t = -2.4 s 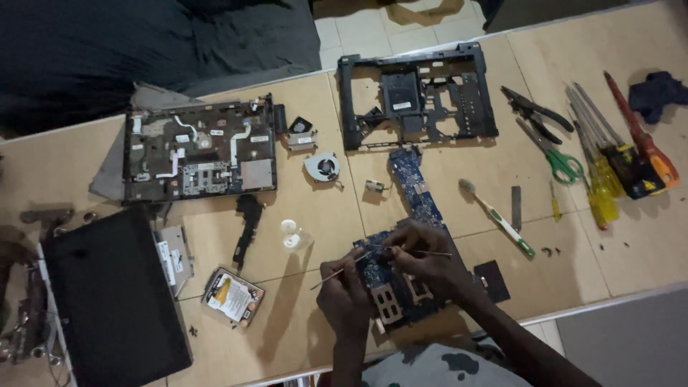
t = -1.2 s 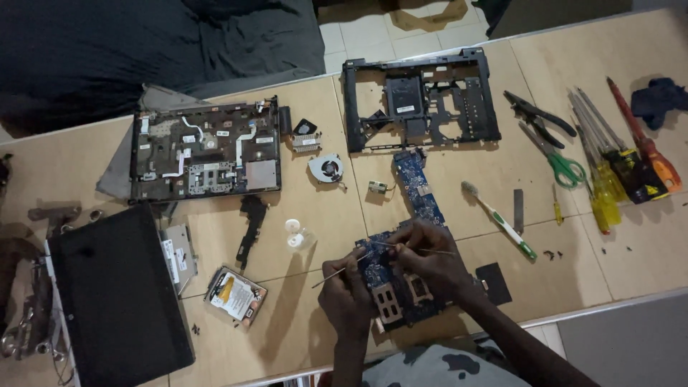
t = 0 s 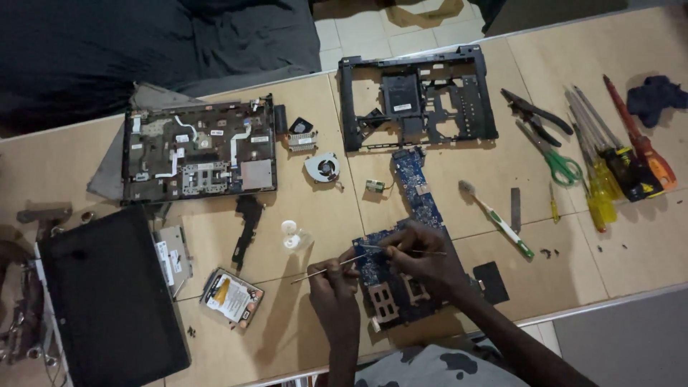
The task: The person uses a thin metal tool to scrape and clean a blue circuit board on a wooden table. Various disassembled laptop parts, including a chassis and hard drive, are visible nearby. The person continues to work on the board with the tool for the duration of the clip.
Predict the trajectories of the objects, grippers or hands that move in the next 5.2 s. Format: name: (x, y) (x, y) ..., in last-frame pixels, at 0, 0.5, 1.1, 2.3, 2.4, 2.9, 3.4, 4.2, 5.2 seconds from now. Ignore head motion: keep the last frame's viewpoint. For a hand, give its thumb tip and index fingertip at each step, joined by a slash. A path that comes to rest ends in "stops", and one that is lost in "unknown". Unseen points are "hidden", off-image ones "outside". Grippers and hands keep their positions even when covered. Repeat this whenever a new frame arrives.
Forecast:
thin metal tool: (328, 269) (329, 268) (328, 269) (330, 269) (330, 267) (329, 268) (330, 266) (328, 270) (344, 267)
thin metal tool: (409, 250) (409, 248) (410, 249) (408, 249) (408, 246) (406, 249) (409, 250) (414, 253) (428, 256)
left hand: (331, 262)/(341, 268) (332, 262)/(339, 268) (333, 261)/(343, 264) (332, 263)/(340, 266) (332, 262)/(339, 265) (333, 262)/(340, 266) (333, 261)/(340, 266) (332, 264)/(340, 270) (355, 261)/(355, 257)
right hand: (387, 250)/(401, 255) (388, 248)/(400, 254) (389, 248)/(399, 253) (389, 248)/(399, 254) (390, 244)/(400, 252) (388, 250)/(400, 257) (391, 249)/(399, 253) (395, 250)/(407, 256) (408, 251)/(417, 253)

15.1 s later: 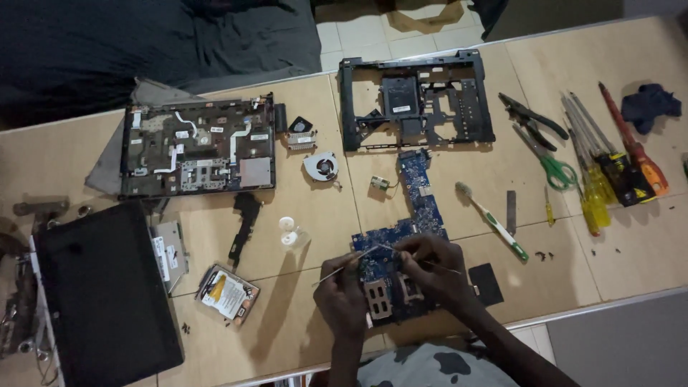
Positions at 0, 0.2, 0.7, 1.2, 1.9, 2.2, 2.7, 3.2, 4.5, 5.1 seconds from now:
thin metal tool: (343, 267) (347, 262) (335, 266) (341, 263) (342, 261) (339, 262) (340, 261) (339, 263) (340, 269) (318, 289)
thin metal tool: (420, 260) (423, 259) (422, 260) (422, 260) (429, 259) (425, 257) (424, 256) (424, 254) (488, 253) (465, 261)
left hand: (352, 260)/(354, 257) (353, 257)/(355, 256) (341, 261)/(344, 260) (346, 258)/(347, 256) (344, 257)/(345, 258) (344, 257)/(345, 258) (346, 258)/(345, 258) (346, 257)/(345, 258) (347, 265)/(348, 267) (327, 281)/(334, 285)
right hand: (401, 255)/(415, 262) (402, 255)/(415, 263) (401, 256)/(410, 263) (399, 254)/(399, 250) (405, 251)/(416, 256) (403, 251)/(408, 255) (404, 249)/(416, 257) (405, 250)/(412, 252) (472, 244)/(479, 257) (447, 254)/(451, 260)

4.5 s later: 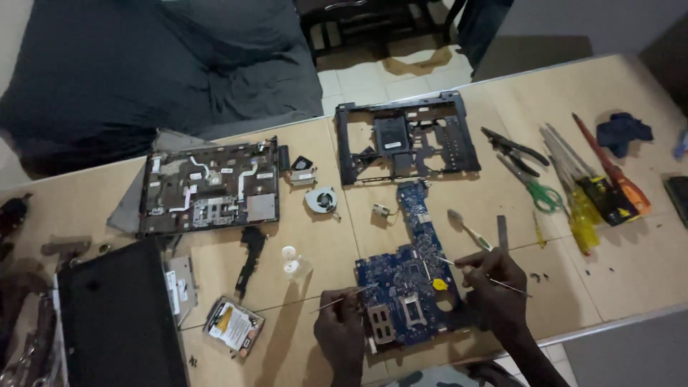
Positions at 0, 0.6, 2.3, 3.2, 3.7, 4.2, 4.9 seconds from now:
thin metal tool: (344, 298) (323, 317) (335, 331) (331, 295) (318, 308) (327, 291) (334, 290)
thin metal tool: (483, 276) (461, 284) (616, 239) (581, 312) (436, 285) (412, 279) (410, 274)
left hand: (350, 293)/(352, 296) (331, 309)/(338, 313) (365, 331)/(325, 316) (333, 313)/(344, 288) (327, 299)/(342, 299) (332, 282)/(347, 280) (344, 284)/(351, 280)
right hand: (467, 268)/(474, 280) (443, 278)/(448, 284) (567, 248)/(610, 180) (553, 279)/(552, 244) (411, 282)/(405, 282) (384, 279)/(388, 277) (385, 278)/(391, 276)

